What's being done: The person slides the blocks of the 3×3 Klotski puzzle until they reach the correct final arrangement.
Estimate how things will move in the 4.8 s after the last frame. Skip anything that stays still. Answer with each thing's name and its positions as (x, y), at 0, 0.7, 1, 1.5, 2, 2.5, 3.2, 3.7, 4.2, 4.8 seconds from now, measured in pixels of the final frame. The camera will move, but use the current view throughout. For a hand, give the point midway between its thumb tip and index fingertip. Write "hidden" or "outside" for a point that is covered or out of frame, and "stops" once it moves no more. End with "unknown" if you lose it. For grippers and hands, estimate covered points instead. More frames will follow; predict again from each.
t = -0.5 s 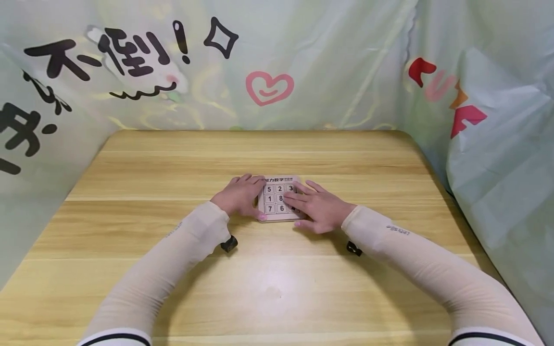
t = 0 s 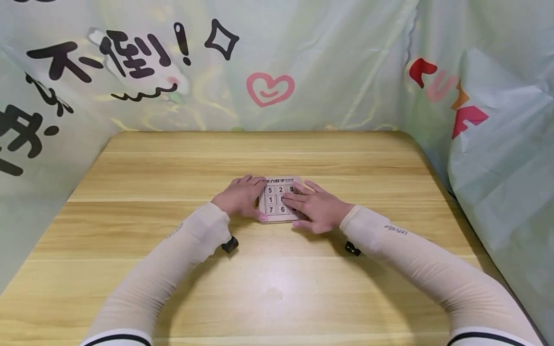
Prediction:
right hand: (291, 212) (300, 212) (302, 210) (296, 206) (291, 203) (288, 204) (289, 209) (287, 205) (281, 197) (281, 197)

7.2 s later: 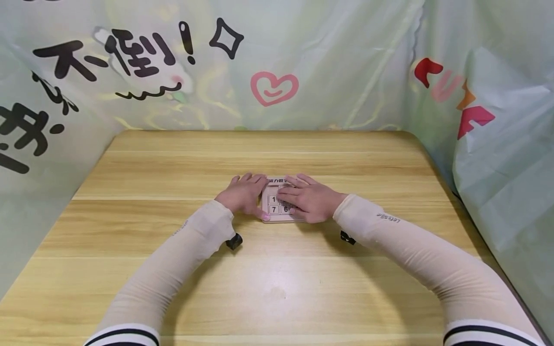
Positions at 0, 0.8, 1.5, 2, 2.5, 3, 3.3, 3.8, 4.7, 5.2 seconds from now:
number 2 tile: (285, 199) (285, 199) (285, 199) (285, 199) (285, 199) (285, 199) (284, 199) (276, 200) stops

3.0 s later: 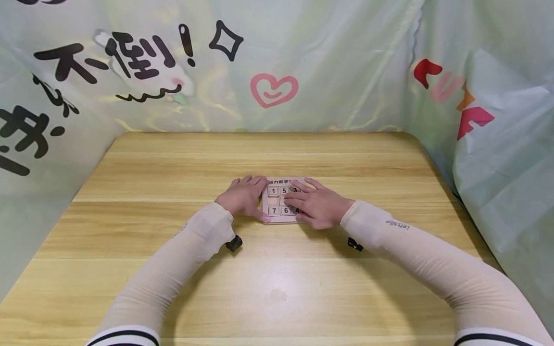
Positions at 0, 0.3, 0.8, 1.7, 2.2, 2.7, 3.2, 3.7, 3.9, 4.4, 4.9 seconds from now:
number 2 tile: (285, 200) (284, 200) (276, 201) stops
right hand: (295, 209) (295, 210) (287, 210) (292, 200) (292, 200) (304, 206) (306, 210) unknown

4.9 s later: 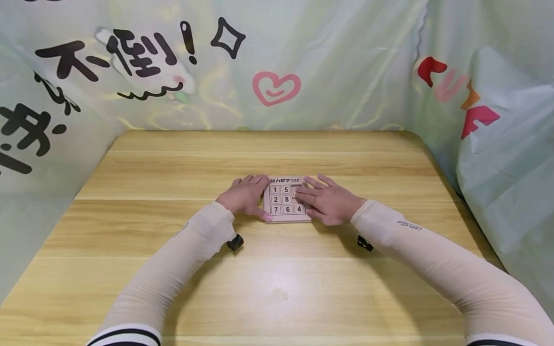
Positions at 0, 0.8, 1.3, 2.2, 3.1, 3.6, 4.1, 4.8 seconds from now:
number 3 tile: (298, 198) (297, 199) hidden hidden hidden (297, 199) (286, 199) (287, 199)
right hand: (306, 203) (301, 204) (298, 199) (300, 208) (296, 198) (305, 208) (294, 209) (305, 198)

